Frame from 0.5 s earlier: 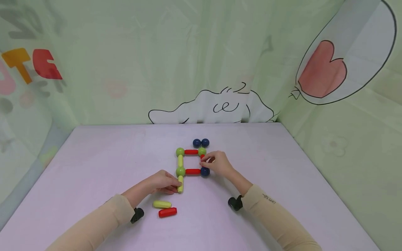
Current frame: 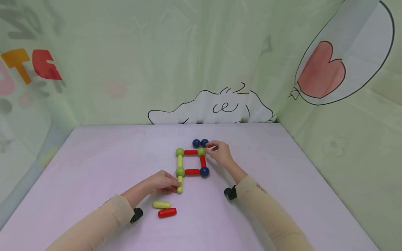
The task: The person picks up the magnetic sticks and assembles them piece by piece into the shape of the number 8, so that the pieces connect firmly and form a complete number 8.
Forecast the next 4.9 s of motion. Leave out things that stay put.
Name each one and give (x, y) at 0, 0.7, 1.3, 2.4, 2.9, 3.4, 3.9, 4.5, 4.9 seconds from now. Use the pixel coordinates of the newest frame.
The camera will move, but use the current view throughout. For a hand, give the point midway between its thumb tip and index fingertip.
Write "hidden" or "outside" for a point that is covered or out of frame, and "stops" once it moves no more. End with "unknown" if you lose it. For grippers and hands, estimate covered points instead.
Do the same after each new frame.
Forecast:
dark blue magnetic ball: (204, 143) (205, 143) (206, 144) (213, 160) (214, 177) (206, 188) (195, 195) (183, 198) (181, 197)
right hand: (215, 148) (215, 141) (213, 141) (221, 159) (222, 175) (214, 186) (203, 193) (192, 197) (190, 196)

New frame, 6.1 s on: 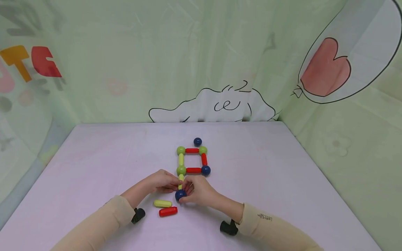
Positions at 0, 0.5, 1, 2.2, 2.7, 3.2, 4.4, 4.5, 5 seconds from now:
red magnetic stick: (168, 211) (168, 211) (167, 212) (189, 210) (195, 202) (195, 197) stops
left hand: (191, 183) (191, 183) (191, 183) (189, 187) (189, 192) (189, 192) (189, 192) (189, 190) (191, 172)
right hand: (190, 195) (185, 202) (179, 213) (201, 210) (206, 203) (206, 198) (207, 190) (208, 188) (212, 169)

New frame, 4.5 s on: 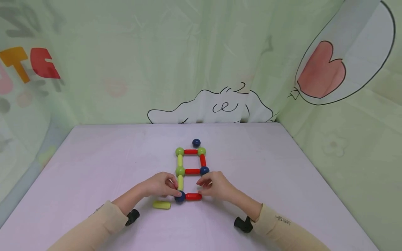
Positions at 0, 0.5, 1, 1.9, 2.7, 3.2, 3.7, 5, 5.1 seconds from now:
dark blue magnetic ball: (196, 143) (196, 143) (196, 143) (197, 143) (210, 146) (213, 156) (214, 167) (208, 194) (207, 195)
left hand: (188, 190) (190, 173) (190, 172) (190, 172) (190, 173) (197, 194) (199, 198) stops
right hand: (207, 188) (211, 170) (211, 146) (204, 141) (217, 145) (221, 155) (222, 165) (216, 190) (216, 192)

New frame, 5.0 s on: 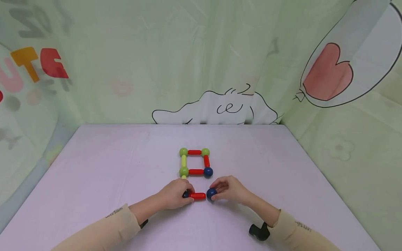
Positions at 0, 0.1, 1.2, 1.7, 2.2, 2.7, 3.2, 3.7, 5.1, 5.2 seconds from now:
yellow magnetic stick: (165, 205) (165, 205) (165, 205) (165, 205) (165, 205) (165, 205) (163, 207) (167, 209) (213, 185) (214, 184)
left hand: (204, 198) (204, 197) (203, 198) (199, 188) (196, 182) (195, 179) (195, 179) (196, 179) (209, 198) (210, 198)
right hand: (220, 192) (219, 193) (217, 194) (205, 196) (184, 206) (173, 208) (173, 209) (177, 209) (223, 187) (225, 186)

